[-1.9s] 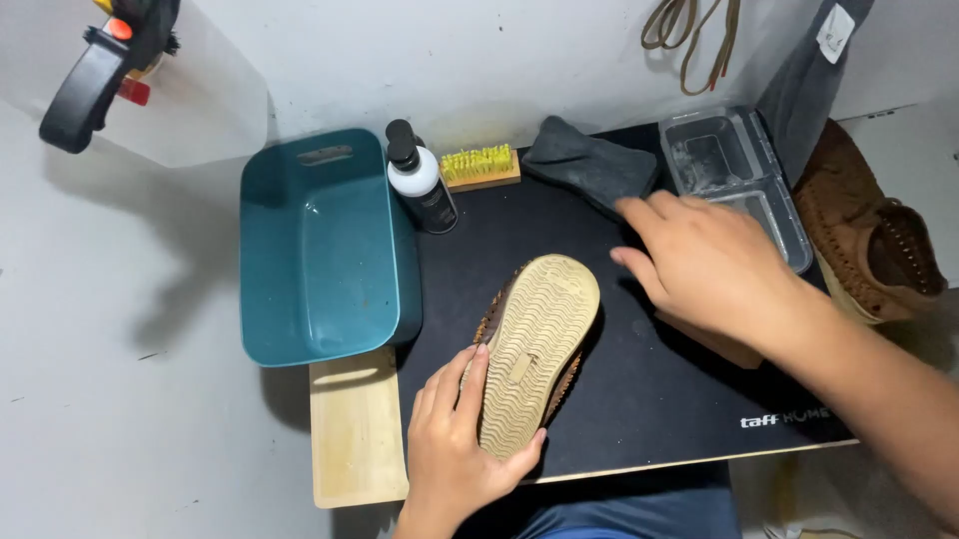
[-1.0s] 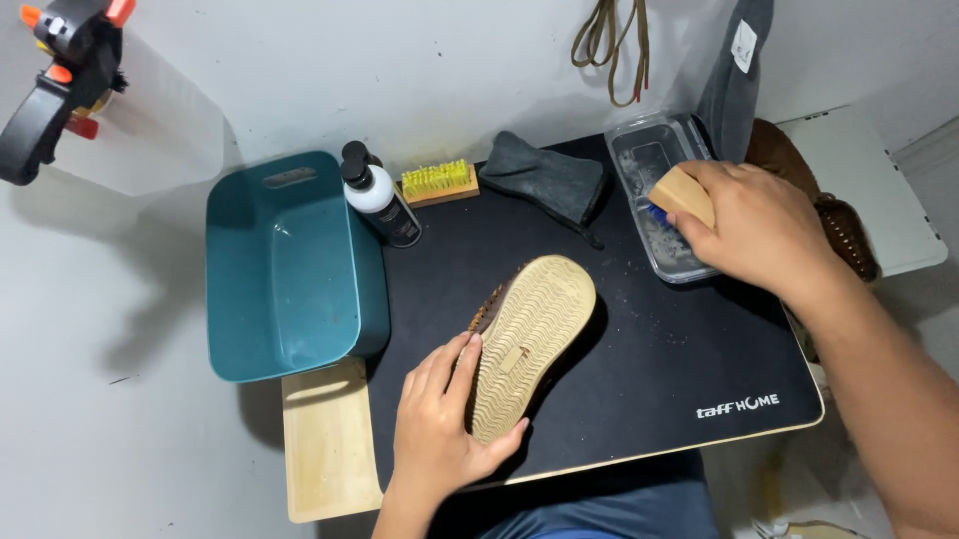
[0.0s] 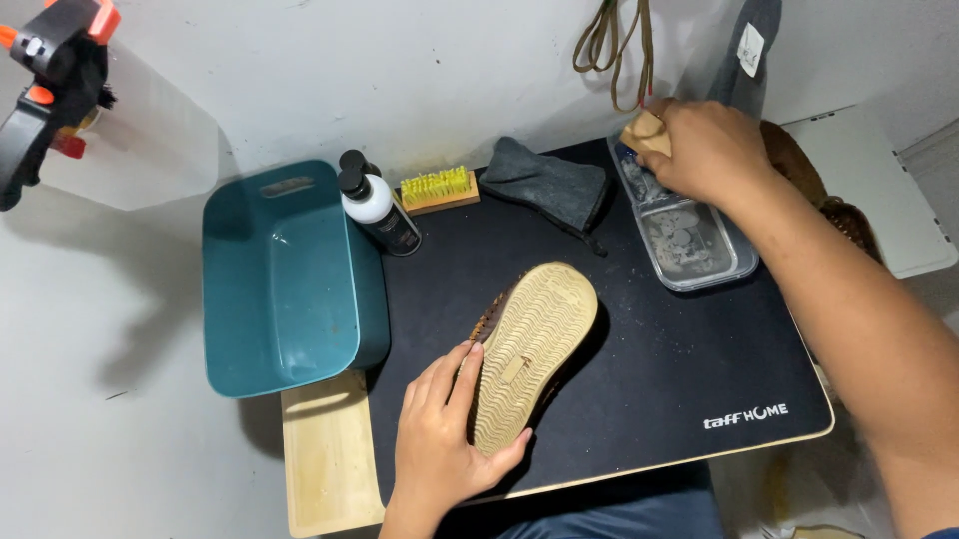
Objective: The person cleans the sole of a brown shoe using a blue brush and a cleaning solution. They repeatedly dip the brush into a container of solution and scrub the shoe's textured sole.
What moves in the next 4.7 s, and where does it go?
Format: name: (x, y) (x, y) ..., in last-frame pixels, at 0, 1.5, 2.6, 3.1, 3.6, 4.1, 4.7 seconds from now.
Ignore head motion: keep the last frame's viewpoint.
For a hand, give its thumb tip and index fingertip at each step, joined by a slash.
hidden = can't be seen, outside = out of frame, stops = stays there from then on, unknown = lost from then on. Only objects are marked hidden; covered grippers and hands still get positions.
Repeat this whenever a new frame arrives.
brown shoe with tan sole: (511, 371) (515, 371) (504, 382) (502, 392) (516, 375) (512, 368) (516, 365)
wooden brush with blue bristles: (653, 141) (685, 223) (722, 234) (717, 238) (506, 414) (540, 354) (629, 366)
left hand: (526, 429)/(478, 349) (531, 428)/(483, 352) (528, 461)/(445, 365) (521, 461)/(433, 387) (529, 445)/(468, 392) (541, 440)/(462, 375) (541, 434)/(462, 367)
right hand: (638, 161)/(657, 129) (672, 235)/(687, 195) (710, 246)/(733, 193) (708, 244)/(732, 189) (493, 434)/(460, 393) (531, 365)/(520, 320) (655, 331)/(614, 297)

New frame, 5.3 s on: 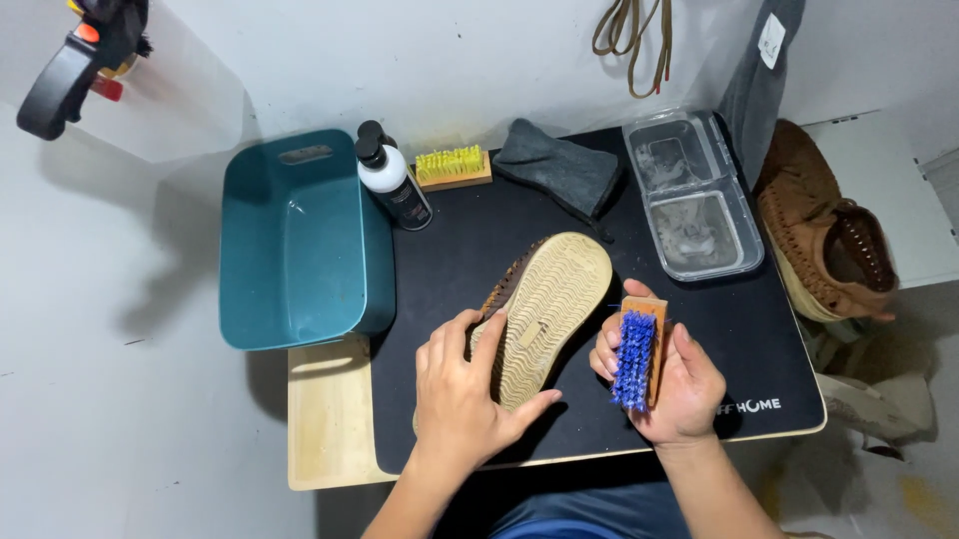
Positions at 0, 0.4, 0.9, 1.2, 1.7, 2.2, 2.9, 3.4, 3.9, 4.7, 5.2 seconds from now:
wooden brush with blue bristles: (638, 355) (637, 352) (627, 350) (558, 336) (575, 279) (605, 328) (634, 344) (635, 344) (636, 347) (626, 345) (560, 360)
left hand: (559, 391)/(499, 316) (546, 409)/(482, 327) (532, 402)/(477, 333) (531, 403)/(479, 333) (530, 406)/(478, 335) (530, 398)/(476, 329) (560, 371)/(532, 329) (551, 366)/(541, 323) (551, 382)/(527, 327) (505, 347)/(506, 357) (543, 425)/(456, 338)
right hand: (678, 328)/(625, 288) (675, 329)/(622, 287) (646, 335)/(628, 282) (543, 341)/(555, 291) (564, 281)/(566, 229) (624, 308)/(610, 263) (656, 324)/(633, 277) (660, 325)/(633, 278) (661, 325)/(637, 281) (646, 331)/(627, 281) (533, 370)/(572, 309)

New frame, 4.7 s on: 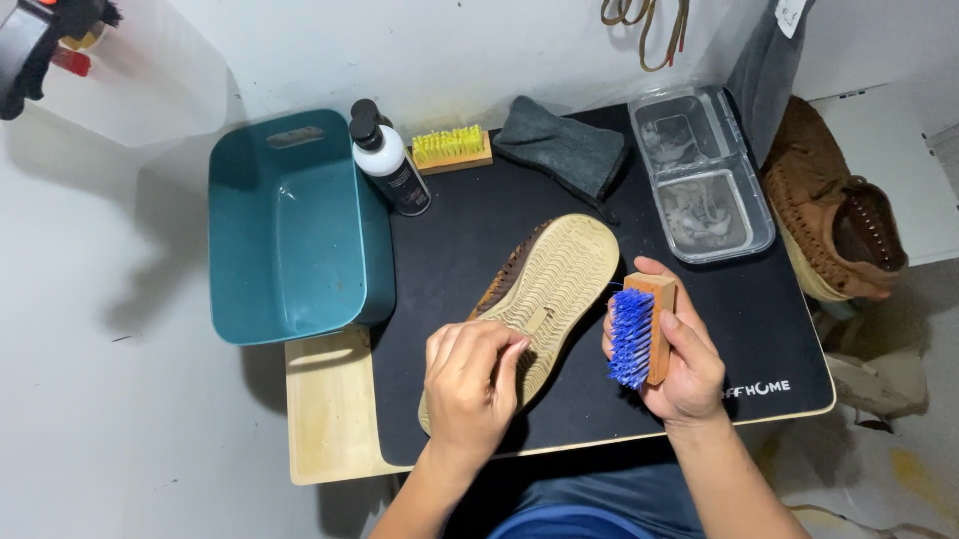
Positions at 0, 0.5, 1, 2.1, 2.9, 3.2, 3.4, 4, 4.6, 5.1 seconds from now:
wooden brush with blue bristles: (640, 331) (573, 348) (560, 246) (559, 235) (522, 311) (520, 257) (525, 295) (547, 238) (519, 289) (505, 320)
left hand: (517, 337)/(518, 346) (555, 414)/(463, 327) (543, 377)/(464, 318) (547, 371)/(467, 314) (546, 368)/(468, 310) (544, 367)/(463, 309) (543, 367)/(462, 309) (545, 366)/(458, 310) (543, 366)/(460, 316) (541, 369)/(460, 322)
right hand: (662, 316)/(640, 264) (546, 359)/(586, 295) (535, 250)/(555, 209) (549, 237)/(555, 203) (522, 318)/(478, 317) (514, 261)/(477, 249) (523, 302)/(480, 302) (543, 238)/(499, 233) (514, 294)/(473, 282) (507, 327)/(461, 313)

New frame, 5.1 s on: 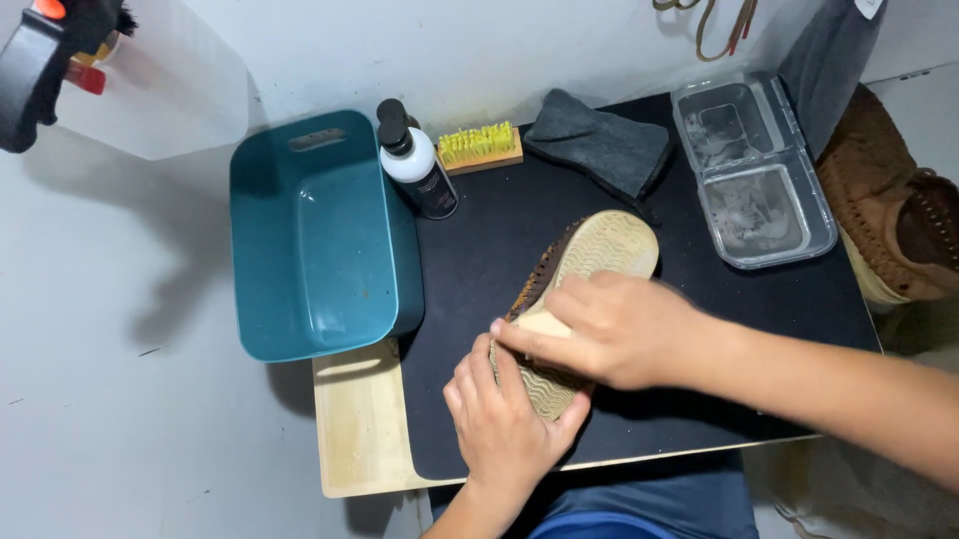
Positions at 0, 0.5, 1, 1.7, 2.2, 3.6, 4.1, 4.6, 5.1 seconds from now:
wooden brush with blue bristles: (550, 332) (553, 359) (561, 352) (586, 277) (616, 236) (641, 234) (639, 228) (619, 266) (613, 277)
right hand: (552, 340)/(502, 326) (553, 362)/(505, 357) (558, 354)/(512, 355) (575, 272)/(535, 274) (598, 246)/(568, 229) (625, 239)/(600, 234) (623, 236)/(592, 224) (618, 261)/(574, 264) (605, 273)/(568, 278)

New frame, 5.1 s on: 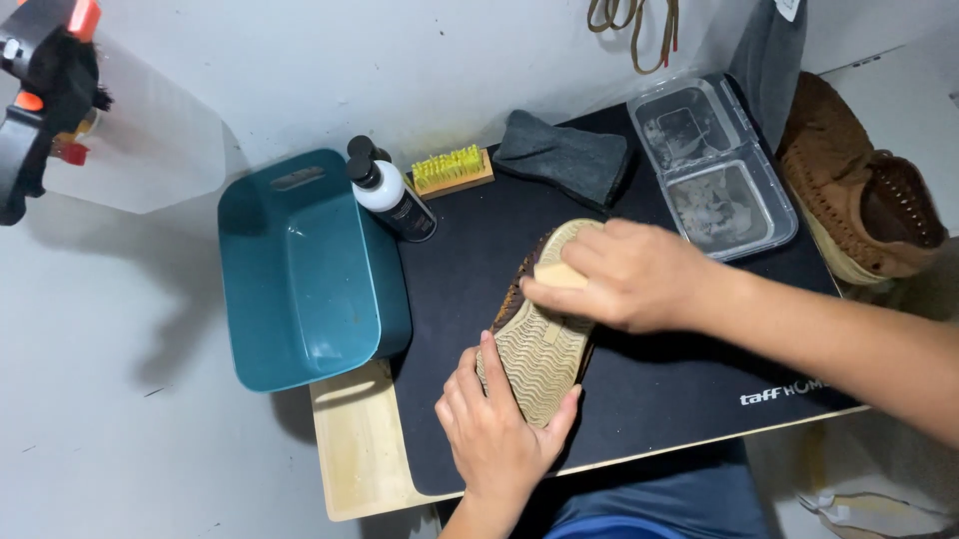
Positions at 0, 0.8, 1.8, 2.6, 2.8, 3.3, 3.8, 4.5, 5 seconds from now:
brown shoe with tan sole: (542, 338) (536, 334) (524, 368) (513, 371) (513, 377) (527, 369) (546, 385) (551, 333) (528, 386)
wooden brush with blue bristles: (572, 281) (580, 240) (593, 274) (558, 339) (622, 227) (631, 245) (662, 308) (694, 323) (645, 369)
left hand: (576, 385)/(485, 338) (571, 383)/(479, 333) (564, 401)/(497, 339) (552, 407)/(493, 348) (550, 416)/(490, 348) (565, 404)/(500, 344) (563, 390)/(506, 309) (617, 380)/(549, 385) (490, 364)/(545, 350)
right hand: (564, 279)/(530, 286) (576, 233)/(537, 246) (562, 286)/(538, 260) (529, 365)/(500, 331) (583, 239)/(575, 193) (602, 250)/(601, 187) (663, 295)/(679, 249) (718, 330)/(722, 244) (653, 376)/(665, 297)

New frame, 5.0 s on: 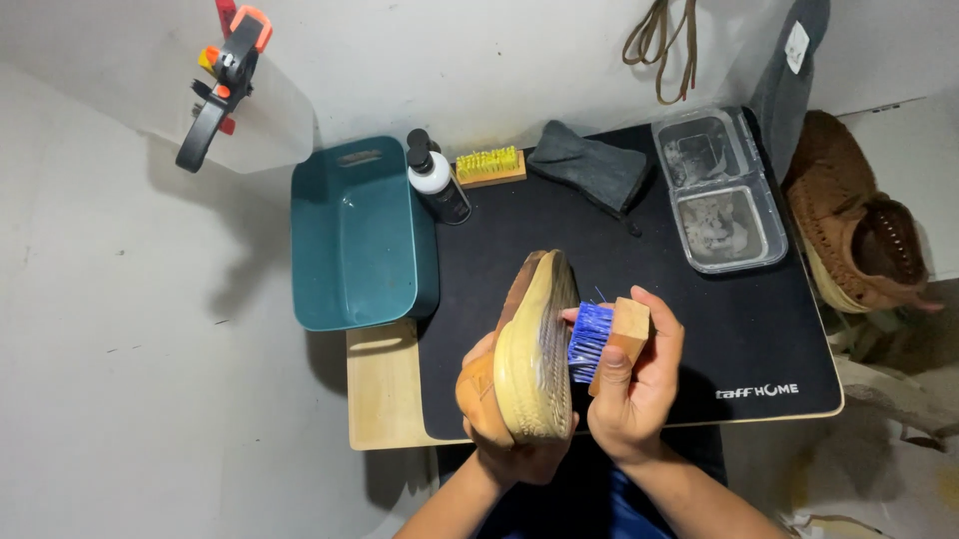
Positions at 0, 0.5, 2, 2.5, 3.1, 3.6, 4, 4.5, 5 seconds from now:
brown shoe with tan sole: (524, 353) (495, 386) (523, 294) (531, 293) stops
wooden brush with blue bristles: (610, 343) (541, 375) (526, 337) (522, 379) (517, 379) (510, 440) (511, 459) (515, 390) (521, 311)
left hand: (497, 334)/(541, 327) (443, 419)/(442, 450) (489, 315)/(505, 338) (500, 322)/(509, 346) (495, 318)/(504, 347) (493, 321)/(489, 353) (495, 323)/(492, 356) (491, 327)/(504, 353) (493, 317)/(510, 338)
right hand: (613, 346)/(633, 294) (532, 395)/(560, 342) (510, 367)/(521, 315) (496, 395)/(511, 364) (503, 390)/(504, 363) (489, 445)/(509, 424) (489, 468)/(507, 439) (497, 397)/(506, 379) (507, 319)/(514, 296)

